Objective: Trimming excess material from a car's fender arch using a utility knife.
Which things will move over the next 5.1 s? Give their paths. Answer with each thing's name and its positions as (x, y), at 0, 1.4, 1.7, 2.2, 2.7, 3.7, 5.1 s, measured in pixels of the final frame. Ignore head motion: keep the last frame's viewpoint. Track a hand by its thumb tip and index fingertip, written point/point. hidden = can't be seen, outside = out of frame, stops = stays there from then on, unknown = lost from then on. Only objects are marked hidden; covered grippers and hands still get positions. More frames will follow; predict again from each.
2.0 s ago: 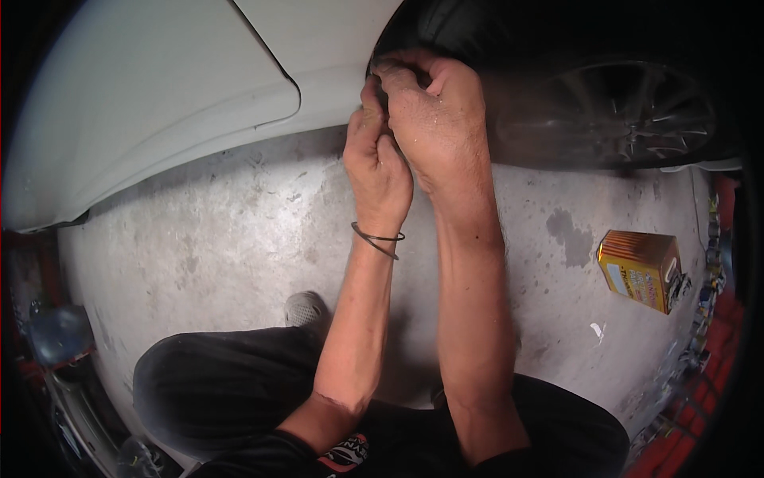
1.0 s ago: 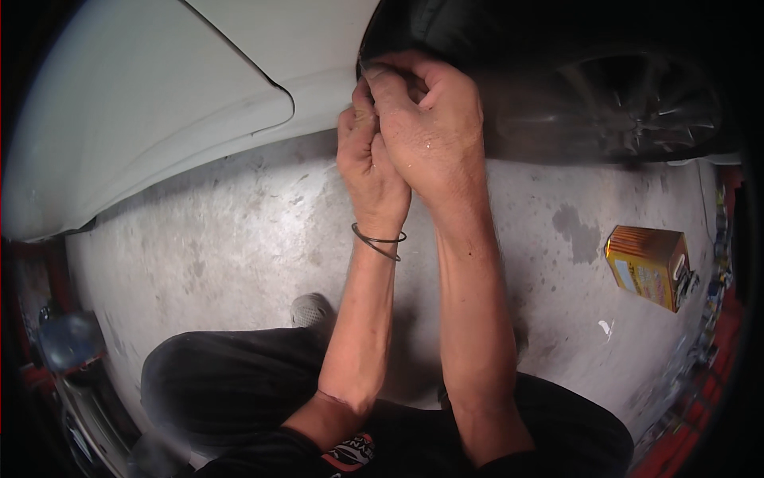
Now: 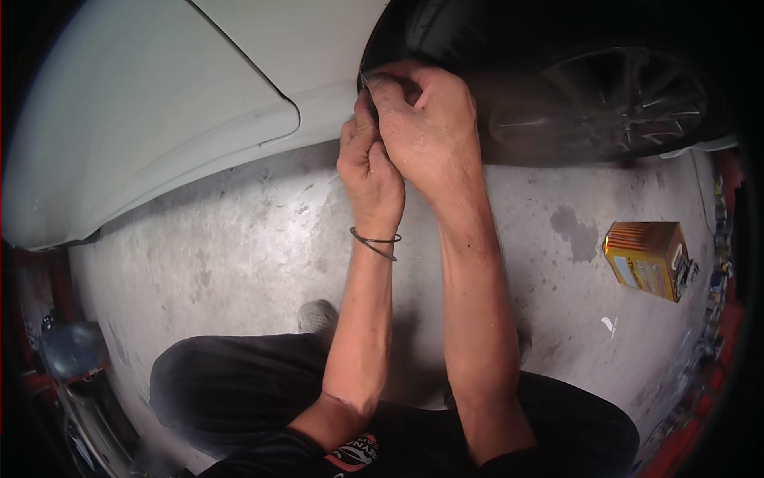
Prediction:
blue utility knife: (365, 81) hidden hidden (369, 62) (373, 79) hidden (407, 190)
left hand: (399, 131)/(388, 120) (400, 129)/(390, 117) (396, 132)/(394, 125) (390, 134)/(389, 120) (399, 129)/(396, 121) (406, 128)/(398, 121) (375, 136)/(388, 113)
right hand: (383, 82)/(376, 82) (376, 82)/(370, 83) (379, 78)/(369, 80) (385, 67)/(377, 66) (375, 76)/(378, 80) (381, 76)/(380, 79) (371, 80)/(365, 96)

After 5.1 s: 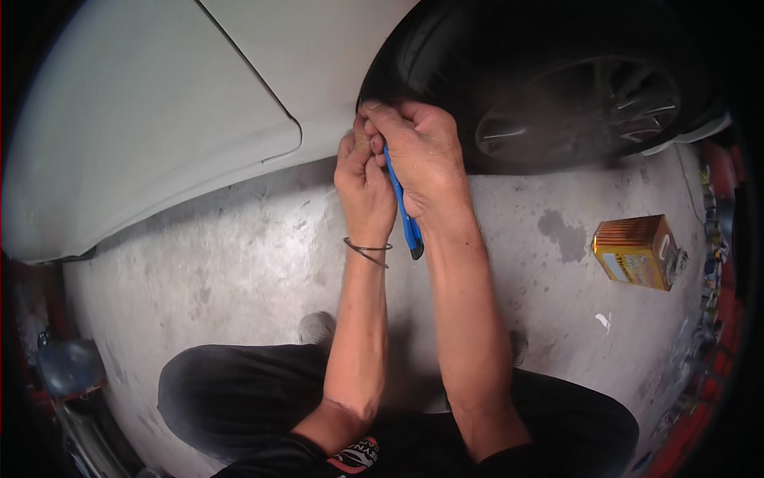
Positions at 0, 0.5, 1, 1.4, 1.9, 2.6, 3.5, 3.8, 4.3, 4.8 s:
blue utility knife: (401, 201) (372, 117) (369, 112) (367, 109) (367, 110) (368, 113) (369, 103) (369, 103) (376, 129) (365, 103)
left hand: (369, 153)/(380, 131) (374, 146)/(390, 141) (368, 148)/(368, 112) (372, 146)/(385, 131) (374, 148)/(376, 112) (375, 150)/(374, 109) (372, 150)/(382, 122) (371, 152)/(384, 128) (373, 151)/(384, 124) (368, 148)/(379, 122)
right hand: (366, 102)/(360, 116) (374, 96)/(366, 100) (376, 118)/(372, 118) (379, 115)/(368, 116) (380, 117)/(370, 122) (384, 119)/(375, 119) (386, 101)/(384, 96) (391, 102)/(390, 102) (391, 124)/(389, 138) (374, 109)/(370, 109)

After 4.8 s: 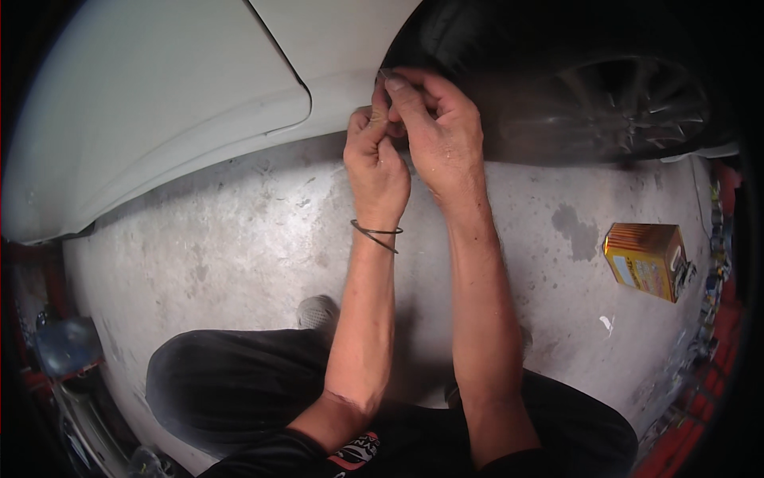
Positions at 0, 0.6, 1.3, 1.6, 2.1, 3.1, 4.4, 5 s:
left hand: (383, 124)/(397, 96) (383, 125)/(397, 95) (392, 124)/(399, 111) (397, 120)/(398, 108) (391, 119)/(402, 112) (388, 122)/(401, 101) (383, 123)/(398, 98) (393, 121)/(400, 110)

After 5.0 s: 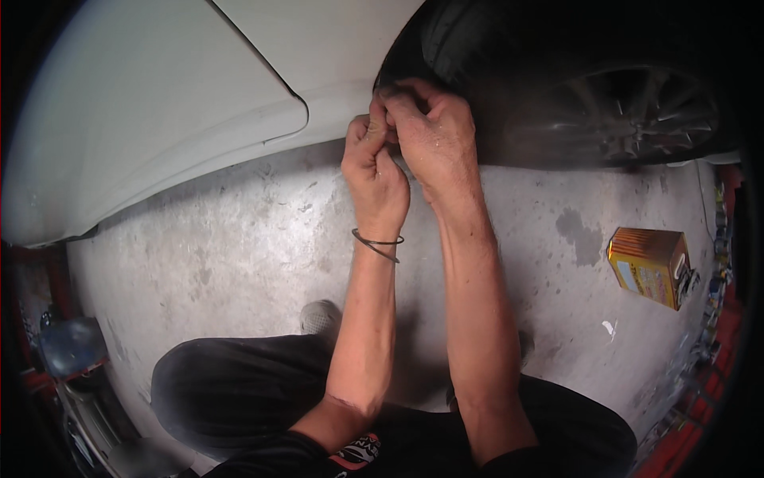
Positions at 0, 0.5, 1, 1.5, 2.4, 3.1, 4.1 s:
blue utility knife: hidden hidden (382, 87) (384, 86) hidden hidden (402, 114)
left hand: (394, 129)/(401, 117) (392, 129)/(398, 108) (385, 136)/(394, 100) (393, 129)/(402, 110) (399, 132)/(402, 129) (387, 130)/(396, 102) (412, 183)/(409, 164)
right hand: (392, 92)/(384, 94) (390, 93)/(383, 95) (395, 91)/(388, 92) (397, 89)/(385, 91) (394, 85)/(386, 85) (397, 89)/(390, 85) (412, 115)/(411, 118)

